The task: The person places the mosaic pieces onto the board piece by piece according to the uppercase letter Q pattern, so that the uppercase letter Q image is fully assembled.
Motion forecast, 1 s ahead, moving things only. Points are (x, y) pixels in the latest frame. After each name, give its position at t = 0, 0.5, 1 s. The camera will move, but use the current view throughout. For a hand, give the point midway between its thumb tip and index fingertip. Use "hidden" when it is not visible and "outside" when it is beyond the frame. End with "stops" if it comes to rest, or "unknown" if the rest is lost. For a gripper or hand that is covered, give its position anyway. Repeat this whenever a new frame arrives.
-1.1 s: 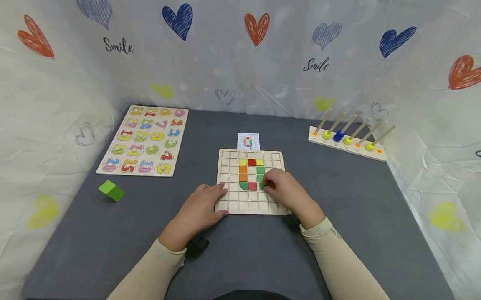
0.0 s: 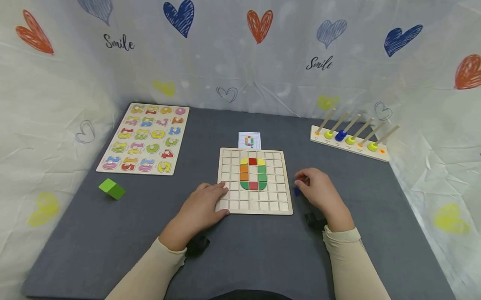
right hand: (293, 180) (295, 192) (293, 190)

